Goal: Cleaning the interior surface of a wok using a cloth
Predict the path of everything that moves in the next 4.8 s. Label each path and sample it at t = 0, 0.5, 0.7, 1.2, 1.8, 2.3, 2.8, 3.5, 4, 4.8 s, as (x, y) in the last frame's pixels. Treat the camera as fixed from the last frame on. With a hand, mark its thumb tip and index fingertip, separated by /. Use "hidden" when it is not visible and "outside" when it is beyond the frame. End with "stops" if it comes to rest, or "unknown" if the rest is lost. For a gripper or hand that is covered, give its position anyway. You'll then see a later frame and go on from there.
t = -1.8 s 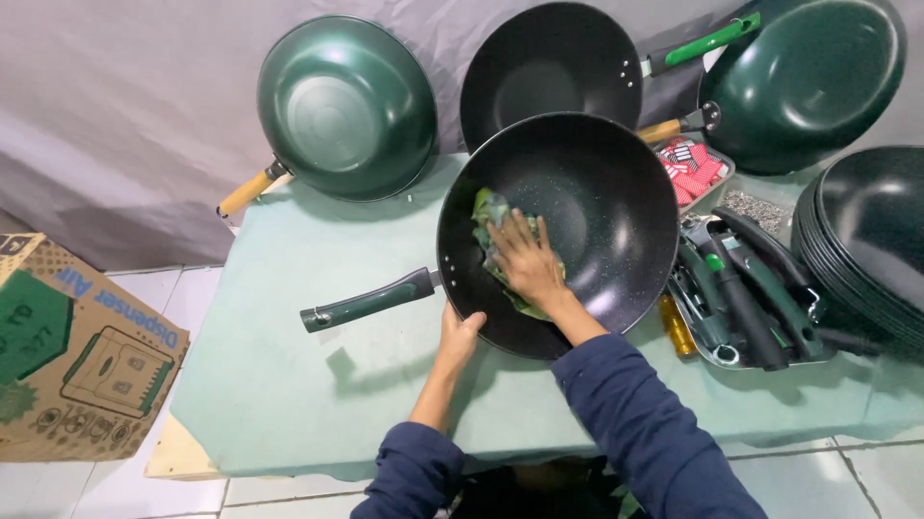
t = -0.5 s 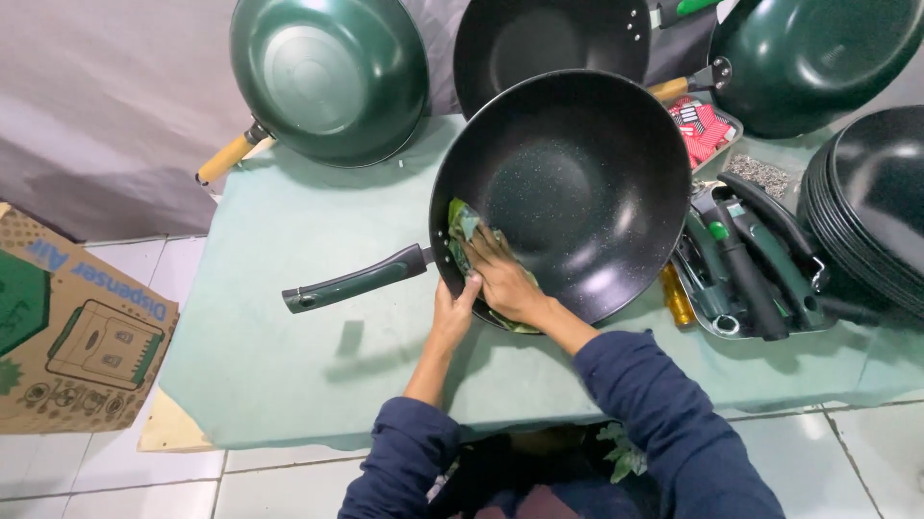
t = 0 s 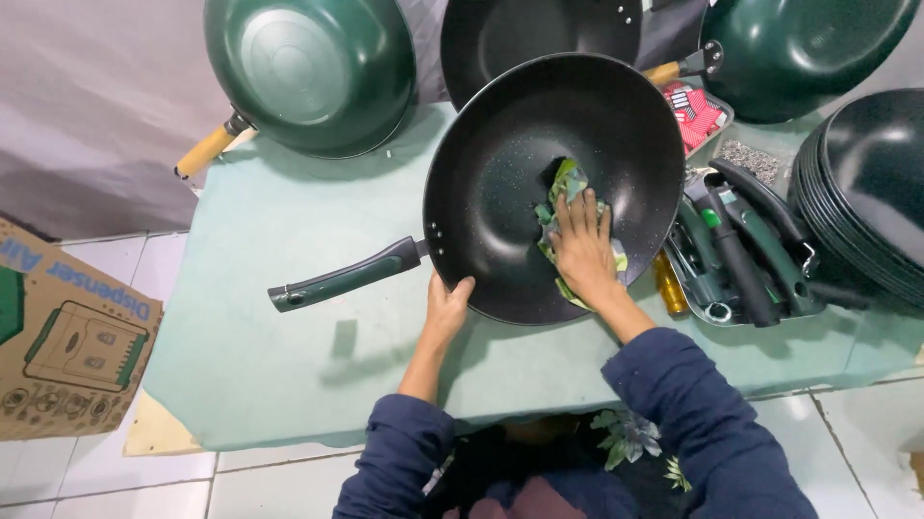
black wok with dark green handle: (554, 189) (553, 190) (548, 190) (545, 189) (527, 183) (529, 186) (524, 189) (526, 187) (545, 187) (552, 186)
green patterned cloth: (577, 231) (561, 177) (497, 192) (566, 172) (569, 207) (554, 255) (554, 255) (554, 252) (527, 273) (394, 261)
left hand: (469, 282)/(457, 252) (468, 280)/(457, 249) (464, 283)/(456, 254) (463, 281)/(452, 252) (451, 273)/(438, 245) (451, 274)/(436, 247) (458, 258)/(441, 251) (602, 259)/(583, 218) (541, 271)/(558, 250) (407, 261)/(411, 237)
right hand: (548, 234)/(556, 198) (532, 171)/(549, 134) (474, 202)/(477, 165) (535, 168)/(547, 132) (534, 209)/(545, 172) (642, 200)/(675, 175) (630, 202)/(633, 197) (635, 204)/(636, 198) (656, 203)/(653, 202) (662, 201)/(657, 207)

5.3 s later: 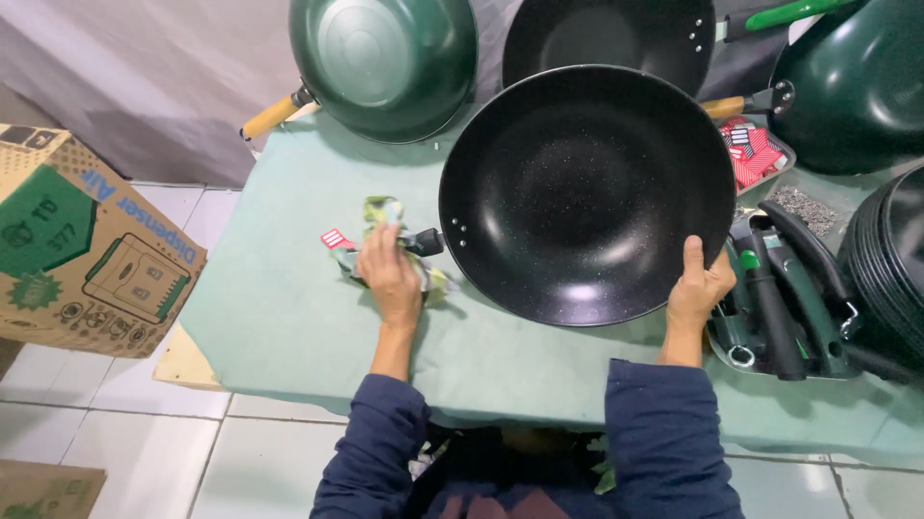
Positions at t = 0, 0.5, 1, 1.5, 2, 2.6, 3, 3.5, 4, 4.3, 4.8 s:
green patterned cloth: (388, 251) (381, 251) (373, 253) (380, 251) (379, 253) (387, 251) (426, 238) (426, 239) (407, 244) (395, 244) (415, 238)
left hand: (398, 249)/(399, 225) (381, 248)/(378, 225) (379, 248)/(358, 228) (384, 250)/(370, 228) (379, 253)/(367, 231) (385, 251)/(379, 231) (441, 256)/(441, 232) (438, 256)/(438, 232) (416, 252)/(416, 230) (389, 247)/(389, 227) (418, 249)/(422, 228)

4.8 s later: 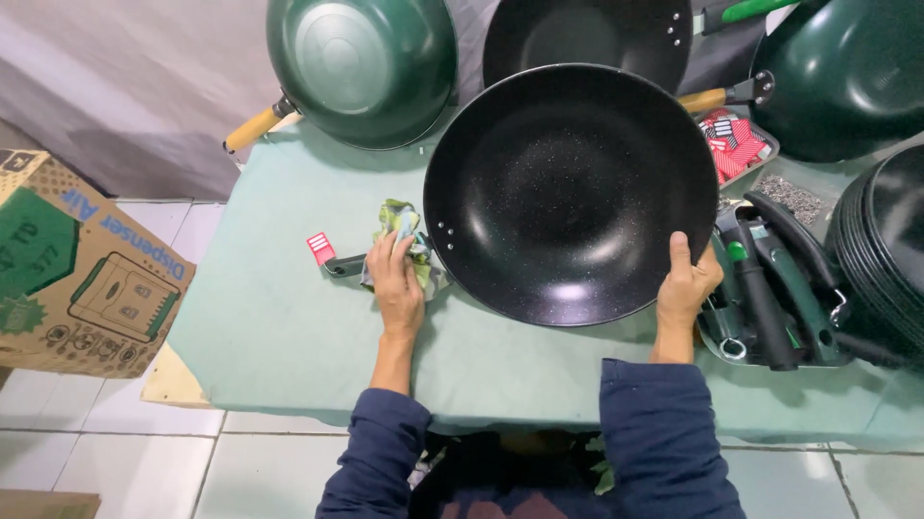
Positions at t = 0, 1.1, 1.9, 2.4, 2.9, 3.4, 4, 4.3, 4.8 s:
green patterned cloth: (401, 247) (393, 254) (383, 245) (382, 254) (413, 237) (379, 247) (376, 249) (378, 253) (404, 252)
left hand: (404, 258)/(406, 237) (416, 288)/(397, 235) (361, 232)/(368, 219) (393, 242)/(390, 234) (425, 251)/(423, 227) (388, 248)/(372, 228) (393, 255)/(382, 238) (377, 252)/(373, 236) (410, 261)/(404, 238)

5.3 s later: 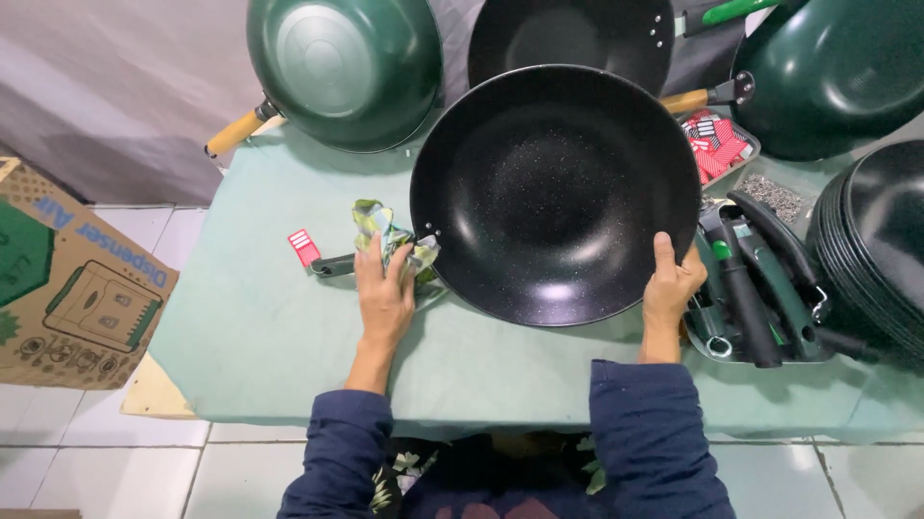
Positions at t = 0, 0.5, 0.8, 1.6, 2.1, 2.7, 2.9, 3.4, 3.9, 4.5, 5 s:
green patterned cloth: (393, 247) (386, 254) (350, 265) (364, 266) (504, 224) (525, 271) (525, 271) (525, 271) (515, 267) (553, 226) (601, 160)
left hand: (407, 267)/(403, 244) (399, 268)/(394, 245) (352, 264)/(342, 244) (363, 268)/(361, 247) (513, 251)/(519, 235) (450, 264)/(449, 288) (442, 262)/(430, 275) (467, 275)/(459, 255) (465, 282)/(457, 266) stops
right hand: (662, 226)/(658, 235) (665, 226)/(657, 234) (662, 228)/(657, 233) (661, 229)/(656, 235) (666, 232)/(662, 232) (663, 232)/(662, 231) (662, 231)/(659, 235) (660, 232)/(684, 221) (497, 298)/(484, 272) (536, 260)/(517, 233) (565, 188)/(564, 154)

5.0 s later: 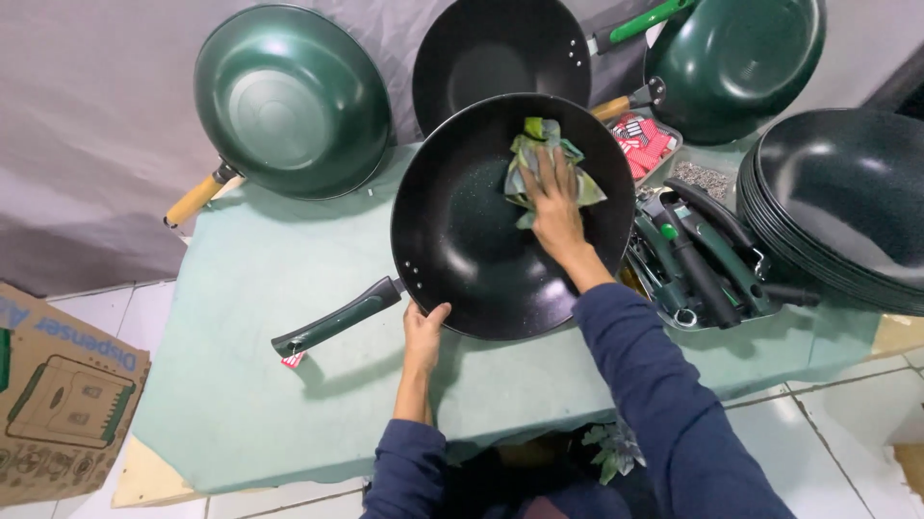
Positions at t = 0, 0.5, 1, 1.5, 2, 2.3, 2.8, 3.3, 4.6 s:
green patterned cloth: (549, 170) (521, 234) (482, 273) (500, 127) (458, 163) (377, 231) (397, 148) (579, 144) (521, 194)
right hand: (523, 199)/(515, 170) (522, 262)/(496, 237) (490, 295)/(469, 285) (482, 157)/(473, 126) (439, 183)/(430, 152) (385, 251)/(357, 253) (406, 173)/(379, 167) (569, 167)/(553, 153) (507, 211)/(489, 189)

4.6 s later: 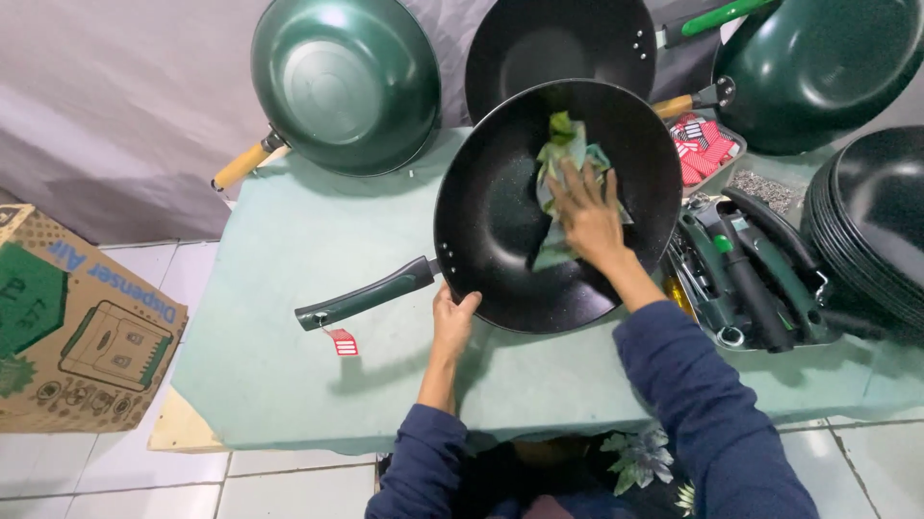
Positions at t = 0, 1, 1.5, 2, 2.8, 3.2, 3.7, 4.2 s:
green patterned cloth: (573, 187) (531, 284) (547, 293) (485, 272) (498, 287) (479, 246) (550, 190) (557, 255)
right hand: (558, 204)/(542, 179) (506, 304)/(509, 282) (532, 311)/(521, 295) (477, 284)/(457, 277) (489, 287)/(467, 279) (469, 249)/(451, 235) (532, 195)/(524, 172) (541, 289)/(530, 244)

